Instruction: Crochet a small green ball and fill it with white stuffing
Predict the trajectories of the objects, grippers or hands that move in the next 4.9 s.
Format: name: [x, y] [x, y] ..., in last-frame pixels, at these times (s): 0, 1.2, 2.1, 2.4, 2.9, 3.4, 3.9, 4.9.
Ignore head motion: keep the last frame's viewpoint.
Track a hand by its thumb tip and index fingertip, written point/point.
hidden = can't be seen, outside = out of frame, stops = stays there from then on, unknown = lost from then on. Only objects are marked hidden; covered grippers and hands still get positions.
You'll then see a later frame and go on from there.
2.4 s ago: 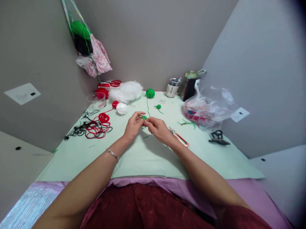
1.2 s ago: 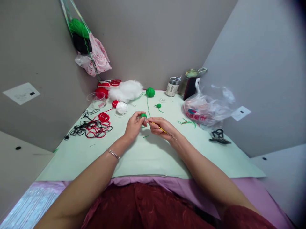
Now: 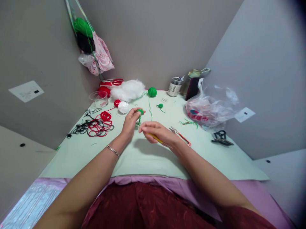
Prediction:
small green crocheted ball: [141, 112] [148, 117] [147, 120] [147, 118] [143, 115] [145, 117] stops
yellow-handled crochet hook: [157, 139] hidden hidden hidden hidden [158, 132] [156, 128] [156, 128]
left hand: [141, 112]/[141, 110] [152, 117]/[149, 116] [152, 122]/[149, 120] [149, 119]/[149, 117] [147, 114]/[144, 113] [149, 115]/[146, 114] [150, 116]/[147, 115] [150, 117]/[147, 117]
right hand: [143, 127]/[142, 131] [149, 117]/[154, 122] [149, 123]/[150, 127] [151, 121]/[151, 124] [153, 118]/[149, 121] [148, 121]/[147, 127] stops

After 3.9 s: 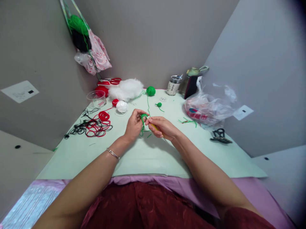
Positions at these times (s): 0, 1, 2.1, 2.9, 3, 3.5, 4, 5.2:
yellow-handled crochet hook: [154, 127] [155, 127] hidden [156, 126] [155, 127] [162, 136] hidden hidden

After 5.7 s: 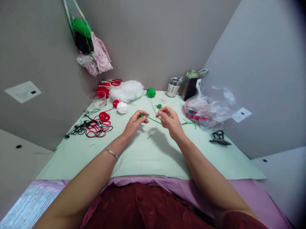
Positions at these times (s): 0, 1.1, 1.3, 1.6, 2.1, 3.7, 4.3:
small green crocheted ball: [142, 116] [145, 120] [144, 119] [144, 118] [145, 116] [130, 112] [135, 124]
yellow-handled crochet hook: hidden [165, 126] [165, 126] [165, 126] [165, 126] [165, 126] [168, 116]
left hand: [147, 118]/[148, 115] [147, 123]/[149, 121] [145, 121]/[148, 117] [146, 118]/[148, 116] [146, 116]/[146, 112] [129, 106]/[130, 105] [137, 121]/[139, 118]
right hand: [158, 112]/[159, 115] [147, 125]/[147, 129] [145, 125]/[145, 130] [145, 125]/[147, 130] [147, 126]/[147, 131] [179, 143]/[174, 151] [167, 118]/[164, 115]

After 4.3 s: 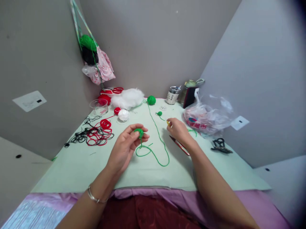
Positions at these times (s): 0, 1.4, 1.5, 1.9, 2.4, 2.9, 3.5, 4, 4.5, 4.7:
small green crocheted ball: [139, 133] [154, 154] [154, 154] [154, 154] [154, 155] [157, 156] [163, 149] [160, 148] [159, 146] [157, 147]
yellow-handled crochet hook: [169, 123] [182, 142] [182, 143] [181, 143] [180, 144] [177, 157] [179, 153] [179, 154] [176, 154] [173, 153]
left hand: [141, 130]/[142, 127] [154, 148]/[159, 150] [155, 149]/[160, 151] [156, 149]/[161, 151] [156, 150]/[161, 152] [156, 150]/[158, 147] [145, 144]/[146, 156] [159, 155]/[159, 155] [161, 151]/[159, 132] [160, 149]/[157, 130]
right hand: [168, 126]/[165, 123] [177, 141]/[174, 142] [177, 141]/[174, 142] [176, 141]/[174, 143] [176, 142]/[173, 144] [160, 153]/[156, 150] [165, 147]/[163, 143] [164, 146]/[164, 144] [162, 145]/[160, 141] [160, 143]/[157, 139]

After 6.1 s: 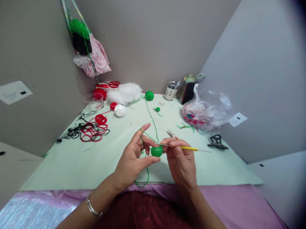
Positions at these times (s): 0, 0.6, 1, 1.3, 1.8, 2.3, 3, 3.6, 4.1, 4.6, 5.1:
small green crocheted ball: [157, 151] [157, 156] [154, 152] [157, 152] [156, 156] [153, 152] [155, 157] stops
yellow-handled crochet hook: [185, 148] [194, 145] [189, 176] [186, 178] [191, 145] [193, 149] [183, 144] [185, 162] [188, 164] [178, 173] [183, 152]
left hand: [161, 157]/[150, 123] [160, 160]/[157, 129] [158, 155]/[151, 129] [161, 155]/[156, 132] [160, 161]/[155, 132] [154, 152]/[157, 137] [161, 165]/[159, 141] [159, 162]/[157, 141] [158, 157]/[157, 137] [163, 160]/[157, 135] [161, 165]/[157, 139]
right hand: [175, 146]/[170, 145] [180, 147]/[171, 150] [164, 158]/[156, 154] [164, 157]/[161, 154] [179, 146]/[171, 150] [180, 145]/[174, 145] [173, 145]/[166, 148] [166, 157]/[158, 156] [166, 157]/[160, 152] [163, 155]/[157, 150] [167, 150]/[161, 150]

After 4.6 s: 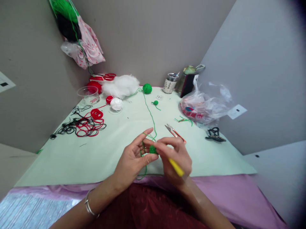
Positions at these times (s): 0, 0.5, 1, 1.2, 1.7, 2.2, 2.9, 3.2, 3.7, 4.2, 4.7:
small green crocheted ball: [153, 149] [152, 150] [151, 152] [150, 153] [148, 150] [153, 152] [150, 154] [153, 149] [155, 154] [151, 153] [149, 155]
yellow-handled crochet hook: [175, 166] [181, 145] [179, 137] [179, 138] [178, 164] [166, 179] [184, 145] [168, 177] [181, 147] [180, 141] [179, 151]
left hand: [160, 153]/[154, 129] [158, 158]/[154, 132] [155, 158]/[157, 140] [153, 157]/[158, 138] [151, 153]/[153, 133] [155, 150]/[156, 134] [150, 151]/[158, 136] [157, 151]/[155, 132] [155, 154]/[158, 137] [156, 159]/[157, 136] [155, 160]/[155, 138]
right hand: [160, 149]/[154, 144] [164, 143]/[158, 144] [169, 139]/[162, 143] [167, 141]/[160, 146] [158, 154]/[151, 152] [155, 159]/[149, 161] [175, 145]/[167, 147] [157, 156]/[150, 153] [167, 148]/[161, 148] [169, 144]/[162, 147] [162, 153]/[155, 156]

